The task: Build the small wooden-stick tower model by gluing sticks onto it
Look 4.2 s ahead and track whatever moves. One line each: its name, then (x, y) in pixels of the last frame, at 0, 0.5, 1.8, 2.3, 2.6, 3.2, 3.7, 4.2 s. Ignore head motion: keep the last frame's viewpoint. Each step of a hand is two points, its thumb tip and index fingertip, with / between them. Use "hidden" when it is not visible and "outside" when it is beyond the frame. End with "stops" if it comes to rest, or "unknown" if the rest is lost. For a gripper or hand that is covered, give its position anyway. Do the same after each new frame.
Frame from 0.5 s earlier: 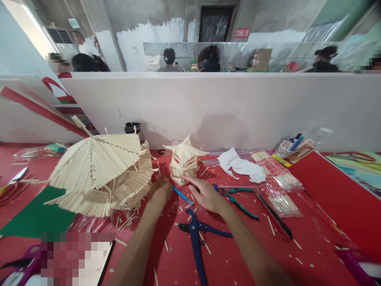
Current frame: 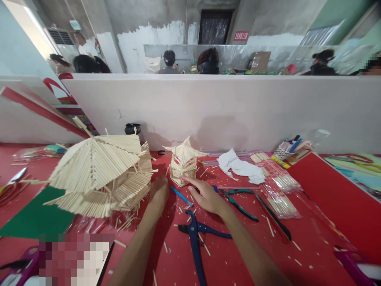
thin wooden stick: (167, 172) (164, 169) (170, 178) (173, 179) (174, 178) (174, 183) (171, 193) (173, 193)
left hand: (162, 184)/(164, 180) (164, 184)/(166, 186) (166, 190)/(170, 188) (172, 183)/(173, 190) (172, 184)/(174, 186) (172, 186)/(172, 187) (178, 174)/(175, 182) (180, 176)/(178, 179)

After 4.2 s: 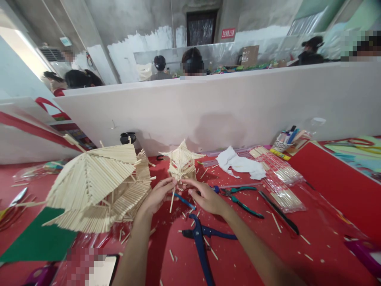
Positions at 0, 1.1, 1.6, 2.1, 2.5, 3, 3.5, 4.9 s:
thin wooden stick: (173, 199) (169, 196) (169, 196) (170, 195) (170, 196) (176, 198) (177, 197) (185, 196)
right hand: (188, 191)/(179, 180) (198, 184)/(189, 173) (182, 213)/(165, 209) (178, 209)/(164, 199) (180, 206)/(166, 200) (178, 203)/(172, 204) (178, 204)/(175, 205) (189, 209)/(192, 207)

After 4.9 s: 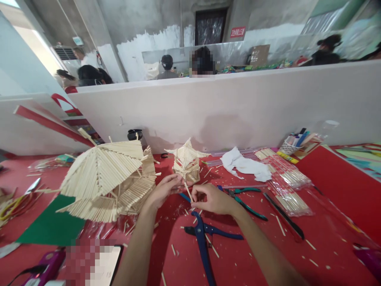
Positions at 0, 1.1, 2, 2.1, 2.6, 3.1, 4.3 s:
thin wooden stick: (189, 193) (198, 180) stops
right hand: (192, 205)/(195, 204) (201, 186)/(202, 192) (201, 188)/(203, 194) stops

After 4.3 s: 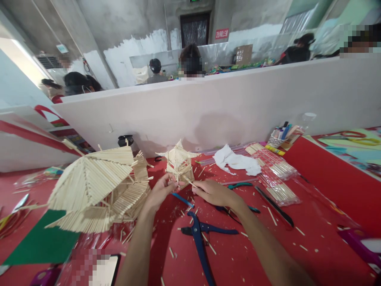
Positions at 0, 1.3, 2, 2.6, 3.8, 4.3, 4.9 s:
thin wooden stick: (189, 180) (190, 181) (189, 205) (190, 197) (186, 200) (180, 211) (169, 212)
left hand: (180, 184)/(174, 183) (180, 198)/(169, 196) (185, 202)/(181, 208) (184, 187)/(187, 189) (188, 202)/(189, 202) (185, 198)/(185, 203) (181, 198)/(176, 202)
right hand: (193, 190)/(197, 195) (195, 188)/(199, 194) (187, 212)/(194, 217) (192, 204)/(199, 210) (189, 208)/(197, 215) (196, 195)/(203, 202) (201, 253)/(202, 224)

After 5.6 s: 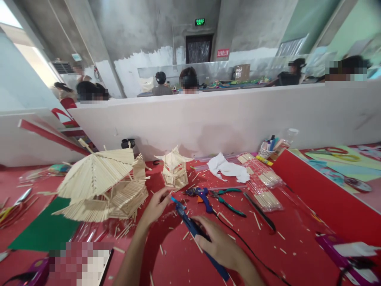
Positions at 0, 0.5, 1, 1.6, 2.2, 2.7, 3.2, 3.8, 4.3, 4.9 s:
blue-handled cutter: (195, 230) (199, 224) (199, 225) (201, 227) (213, 213) (194, 215) (186, 212) (188, 212) (185, 217) (182, 221)
thin wooden stick: (167, 198) (169, 194) (169, 195) (181, 207) (172, 203) (164, 199) (169, 201) (174, 201) (164, 221) (159, 224)
left hand: (172, 195)/(176, 191) (173, 193)/(176, 189) (173, 192)/(176, 189) (184, 208)/(188, 211) (168, 225)/(170, 230) (164, 198)/(162, 211) (170, 202)/(173, 209) (174, 203)/(177, 208) (171, 214)/(179, 205) (168, 218)/(177, 209)
right hand: (199, 237)/(190, 220) (205, 232)/(198, 215) (204, 233)/(197, 215) (203, 229)/(197, 213) (216, 211)/(207, 203) (193, 214)/(189, 208) (185, 215)/(182, 208) (187, 215)/(184, 210) (184, 218)/(183, 217) (183, 223)/(185, 221)

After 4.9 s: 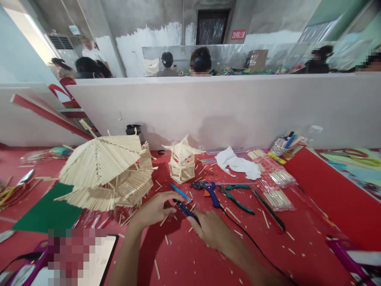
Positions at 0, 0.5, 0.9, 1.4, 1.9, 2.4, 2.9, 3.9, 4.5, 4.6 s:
blue-handled cutter: (189, 214) (192, 220) (192, 220) (189, 225) (193, 231) stops
thin wooden stick: (166, 217) (177, 194) (179, 191) (180, 189) (183, 186) (183, 187) (181, 189) (179, 192) stops
left hand: (175, 210)/(185, 202) (178, 182)/(179, 183) (178, 178)/(179, 179) (179, 177)/(179, 179) (179, 177)/(179, 179) (177, 180)/(177, 179) (165, 195)/(170, 190) (174, 187)/(174, 189) stops
right hand: (190, 216)/(191, 214) (192, 225)/(198, 220) (193, 225)/(199, 220) (189, 232)/(196, 217) (189, 228)/(193, 215) (199, 207)/(200, 208) (189, 190)/(184, 188) (182, 178)/(183, 181) stops

